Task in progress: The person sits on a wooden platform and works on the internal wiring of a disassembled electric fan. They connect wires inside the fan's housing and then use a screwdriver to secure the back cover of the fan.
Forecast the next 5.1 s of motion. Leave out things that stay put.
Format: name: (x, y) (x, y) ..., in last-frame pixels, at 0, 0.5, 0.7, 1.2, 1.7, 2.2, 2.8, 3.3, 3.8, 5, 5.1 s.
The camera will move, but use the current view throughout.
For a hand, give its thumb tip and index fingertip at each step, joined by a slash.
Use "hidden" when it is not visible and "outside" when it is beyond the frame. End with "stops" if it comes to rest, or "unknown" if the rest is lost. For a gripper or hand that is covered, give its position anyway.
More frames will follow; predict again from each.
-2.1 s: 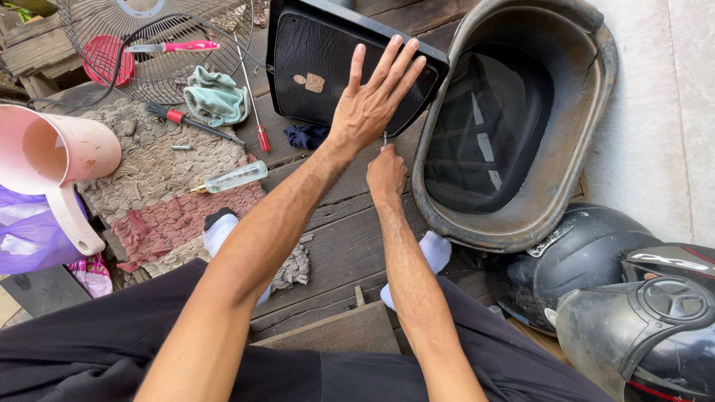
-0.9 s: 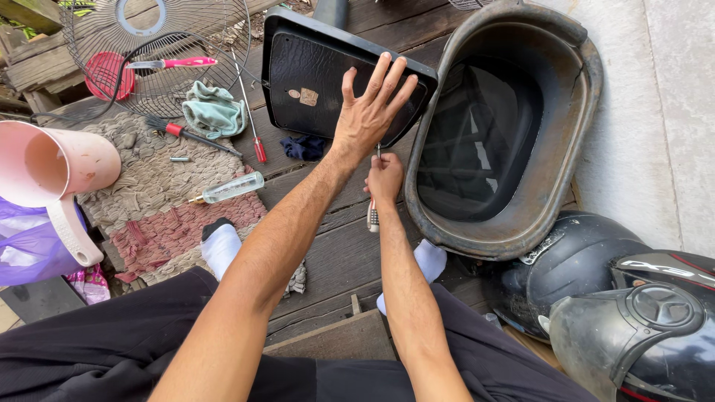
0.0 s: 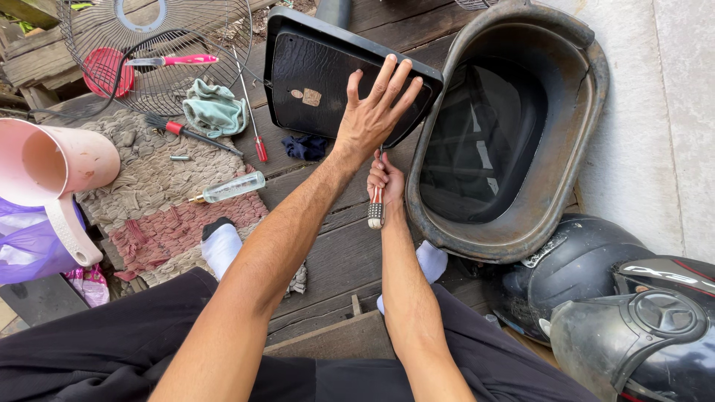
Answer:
screwdriver with stars-and-stripes handle: (377, 197) (373, 189) (373, 188) (311, 197) (224, 193) (206, 178) (212, 183) (156, 208) (162, 247) (218, 208) (225, 203)
left hand: (393, 99)/(420, 78) (375, 124)/(407, 88) (351, 150)/(368, 120) (205, 148)/(208, 142) (110, 151)/(110, 147) (158, 144)/(157, 145) (152, 148)/(150, 138) (68, 110)/(91, 118) (8, 146)/(31, 130) (134, 119)/(123, 108) (167, 119)/(160, 113)
right hand: (387, 154)/(378, 153) (384, 155)/(379, 158) (379, 155)/(372, 155) (294, 151)/(288, 161) (184, 151)/(191, 167) (169, 145)/(176, 158) (177, 146)/(180, 159) (76, 154)/(51, 114) (49, 196)/(24, 146) (166, 149)/(149, 111) (188, 148)/(178, 112)

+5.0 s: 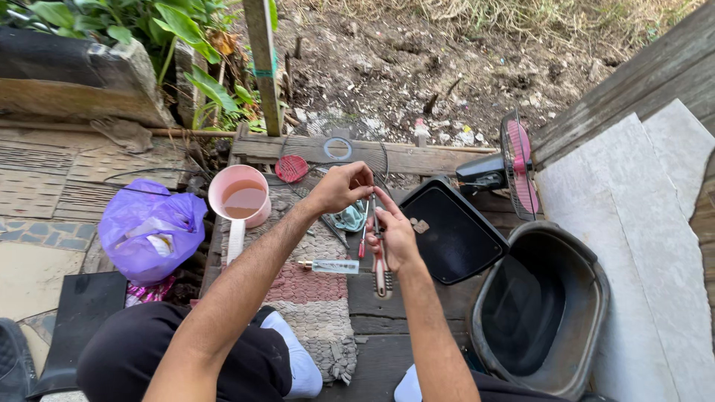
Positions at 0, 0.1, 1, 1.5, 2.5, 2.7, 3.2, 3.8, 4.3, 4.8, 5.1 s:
screwdriver with stars-and-stripes handle: (380, 255) (374, 256) (367, 267) stops
left hand: (370, 189)/(367, 182) (372, 196)/(368, 192) (367, 267)/(364, 283) (364, 264)/(361, 280) (372, 273)/(363, 277) (377, 276)/(355, 271) (364, 261)/(371, 277) (376, 264)/(361, 274) (366, 272)/(359, 273) (369, 262)/(365, 280) (364, 265)/(366, 273)
right hand: (379, 209)/(375, 189) (378, 214)/(376, 195) (377, 247)/(383, 237) (378, 247)/(383, 241) (380, 245)/(373, 246) (378, 241)/(375, 247) (381, 247)/(374, 247) (373, 246)/(372, 253) (376, 249)/(369, 249) stops

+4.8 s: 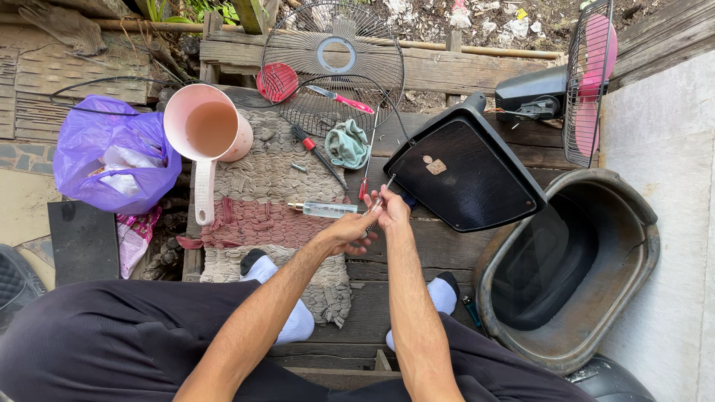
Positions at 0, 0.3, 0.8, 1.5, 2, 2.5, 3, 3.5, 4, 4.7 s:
left hand: (377, 210)/(372, 226) (371, 212)/(373, 218) (382, 224)/(363, 218) (378, 224)/(364, 218) (384, 210)/(367, 228) (374, 211)/(369, 216) (369, 197)/(375, 208) (381, 201)/(370, 208) (370, 200)/(356, 206) (374, 203)/(364, 200)
right hand: (384, 185)/(381, 189) (388, 185)/(382, 187) (380, 180)/(375, 190) (388, 187)/(379, 188) (381, 182)/(378, 190) (387, 184)/(378, 188) (411, 144)/(412, 134) (422, 134)/(420, 126) stops

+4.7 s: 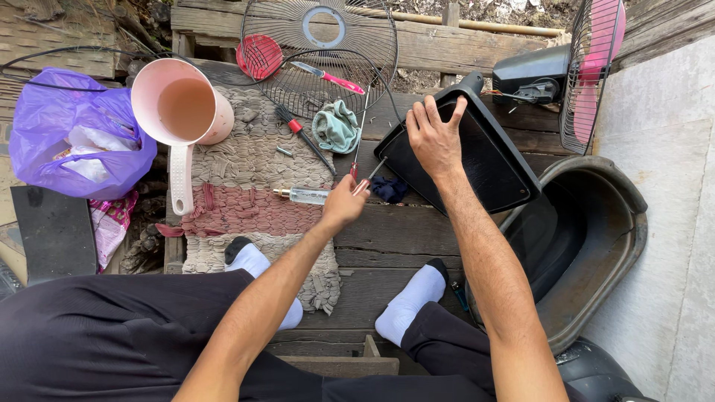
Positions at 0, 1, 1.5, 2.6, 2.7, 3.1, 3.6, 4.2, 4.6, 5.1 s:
screwdriver with stars-and-stripes handle: (359, 190) (360, 188) (358, 195) (324, 177) (302, 173) (222, 149) (212, 133) (237, 126) (295, 142) (355, 159)
left hand: (366, 191)/(356, 188) (361, 200)/(355, 188) (360, 179)/(368, 195) (342, 174)/(330, 186) (321, 177)/(308, 177) (229, 163)/(212, 151) (219, 143)/(202, 135) (243, 137)/(229, 128) (301, 154)/(292, 143) (359, 174)/(346, 163)
right hand: (415, 120)/(415, 114) (414, 118)/(414, 114) (413, 119)/(413, 115) (411, 110)/(405, 109) (404, 109)/(398, 112) (305, 142)/(303, 132) (281, 129)/(284, 124) (291, 127)/(291, 123) (357, 130)/(356, 125) (398, 145)/(391, 136)

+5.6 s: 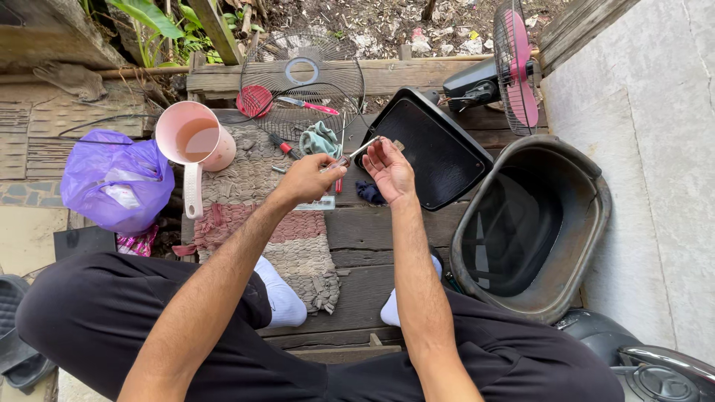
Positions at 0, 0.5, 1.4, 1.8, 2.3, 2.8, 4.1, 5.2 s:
screwdriver with stars-and-stripes handle: (338, 164) (348, 169) (338, 171) (347, 169) (350, 167) (354, 168) (361, 173) (353, 170)
left hand: (344, 171)/(338, 169) (350, 176)/(344, 177) (343, 180)/(334, 171) (352, 177)/(343, 170) (353, 171)/(345, 167) (359, 173)/(349, 170) (351, 173)/(363, 185) (354, 187)/(339, 188)
right hand: (388, 144)/(383, 141) (393, 144)/(386, 140) (379, 149)/(374, 148) (377, 145)/(372, 144) (376, 142)/(372, 142) (367, 142)/(367, 148) (373, 144)/(369, 149) (369, 146)/(357, 147)

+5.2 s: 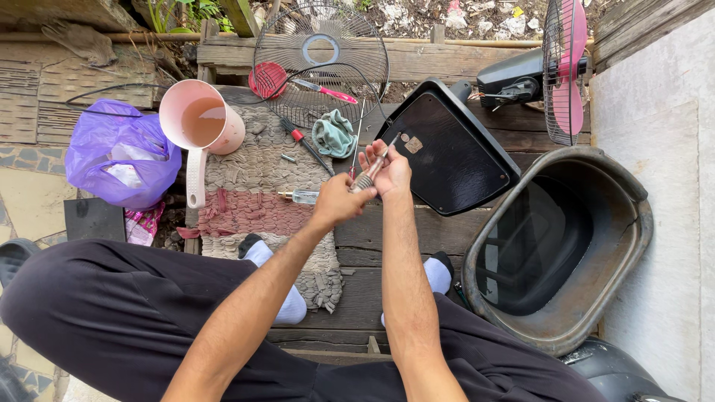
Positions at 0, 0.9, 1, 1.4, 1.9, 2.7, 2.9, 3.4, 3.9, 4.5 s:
screwdriver with stars-and-stripes handle: (372, 171) (367, 171) (366, 168) (372, 170) (377, 170) (374, 167) (372, 172) (375, 171) (370, 168) (311, 161)
left hand: (372, 191)/(355, 189) (370, 190)/(353, 179) (366, 193)/(355, 170) (369, 174)/(366, 194) (370, 196)/(358, 168) (372, 188)/(370, 164) (376, 176)/(358, 174) (377, 183)/(365, 166) (368, 183)/(366, 166) (317, 169)/(299, 162)
right hand: (392, 145)/(380, 145) (392, 144)/(381, 146) (389, 141)/(382, 148) (392, 142)/(385, 145) (395, 139)/(389, 143) (396, 137)/(388, 139) (394, 140)/(387, 139) (398, 137)/(388, 138) (400, 138)/(389, 138) (358, 143)/(349, 146)

